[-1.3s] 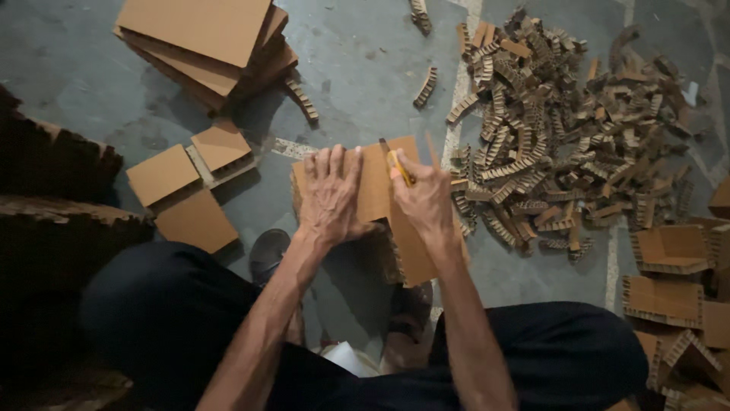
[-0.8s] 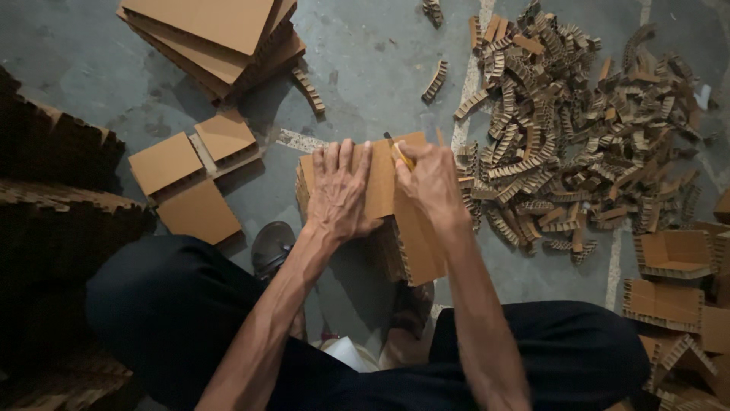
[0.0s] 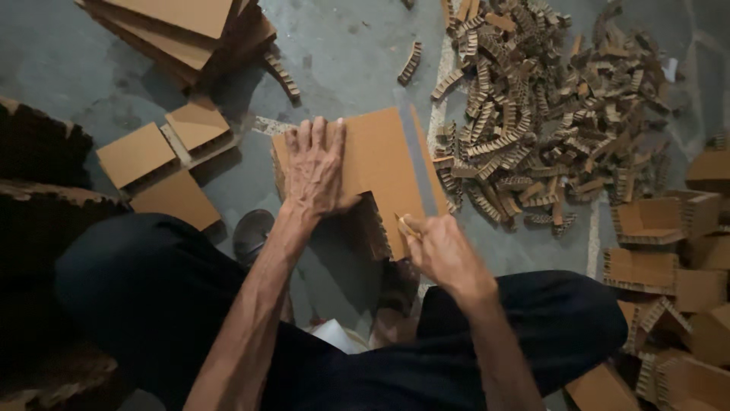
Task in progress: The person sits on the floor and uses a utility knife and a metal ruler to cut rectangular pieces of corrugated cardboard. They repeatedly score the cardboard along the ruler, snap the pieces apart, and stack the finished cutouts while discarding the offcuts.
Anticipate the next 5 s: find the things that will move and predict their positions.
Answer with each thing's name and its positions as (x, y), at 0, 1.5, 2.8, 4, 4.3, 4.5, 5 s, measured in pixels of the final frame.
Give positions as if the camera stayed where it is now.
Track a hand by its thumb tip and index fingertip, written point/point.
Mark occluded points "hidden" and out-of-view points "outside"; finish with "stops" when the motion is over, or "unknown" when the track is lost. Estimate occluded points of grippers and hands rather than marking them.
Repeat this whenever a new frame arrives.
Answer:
yellow utility knife: (408, 229) (417, 256) (382, 164) (415, 246) (452, 283) (451, 296) (434, 271)
metal ruler: (419, 169) (419, 169) (419, 169) (419, 169) (424, 182) (425, 194) (416, 172)
left hand: (359, 194)/(336, 120) (360, 191)/(340, 120) (355, 200)/(333, 120) (362, 214)/(333, 121) (361, 211)/(334, 117) (384, 212)/(325, 126) (370, 292)/(364, 199)
right hand: (409, 233)/(407, 218) (416, 264)/(415, 251) (379, 168)/(387, 143) (417, 252)/(421, 238) (437, 254)/(458, 250) (440, 260)/(444, 256) (421, 248)/(442, 237)

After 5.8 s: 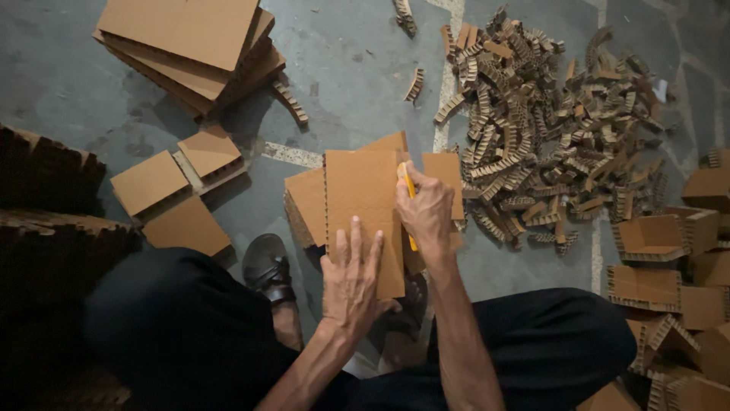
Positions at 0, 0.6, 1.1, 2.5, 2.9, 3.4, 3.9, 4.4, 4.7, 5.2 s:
yellow utility knife: (409, 200) (417, 219) (424, 262) (432, 276) (431, 276) (431, 275) (431, 275) (429, 273) (429, 272) (442, 265)
metal ruler: (415, 183) (415, 183) (415, 183) (412, 203) (411, 203) stops
left hand: (393, 310)/(378, 230) (402, 313)/(379, 233) (400, 311)/(382, 235) (401, 229)/(385, 149) (401, 229)/(384, 150) (401, 230)/(384, 149) (401, 229)/(386, 149) (402, 229)/(400, 157) stops
right hand: (403, 180)/(412, 165) (409, 194)/(405, 191) (414, 243)/(412, 234) (418, 252)/(425, 242) (418, 253)/(423, 243) (417, 252)/(423, 243) (417, 251)/(423, 242) (416, 252)/(422, 244) (415, 250)/(425, 242) (430, 249)/(440, 238)

